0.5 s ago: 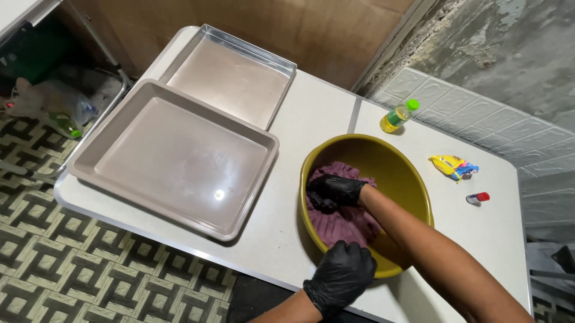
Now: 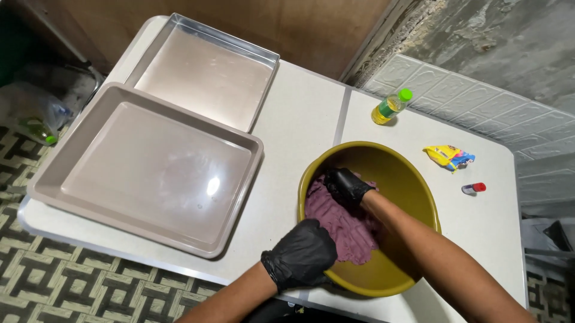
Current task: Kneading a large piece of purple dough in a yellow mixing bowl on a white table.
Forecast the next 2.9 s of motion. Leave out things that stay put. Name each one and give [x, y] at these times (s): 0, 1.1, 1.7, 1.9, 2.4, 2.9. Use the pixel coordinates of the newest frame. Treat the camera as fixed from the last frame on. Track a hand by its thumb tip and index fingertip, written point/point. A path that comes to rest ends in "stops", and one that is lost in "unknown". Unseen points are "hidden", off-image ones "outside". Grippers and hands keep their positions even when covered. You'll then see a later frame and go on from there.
yellow mixing bowl: [369, 218] [382, 205] [389, 186] [389, 190] [387, 189] [376, 183]
purple dough: [341, 220] [354, 207] [361, 191] [358, 193] [364, 186] [356, 179]
left hand: [323, 257]/[317, 259] [392, 281]/[380, 269] [360, 240]/[361, 245] [367, 243]/[370, 251] [360, 235]/[351, 217] [371, 229]/[362, 234]
right hand: [326, 173]/[331, 179] [364, 174]/[370, 182] [345, 164]/[341, 167] [343, 166]/[349, 171] [328, 165]/[329, 174] [318, 169]/[319, 179]

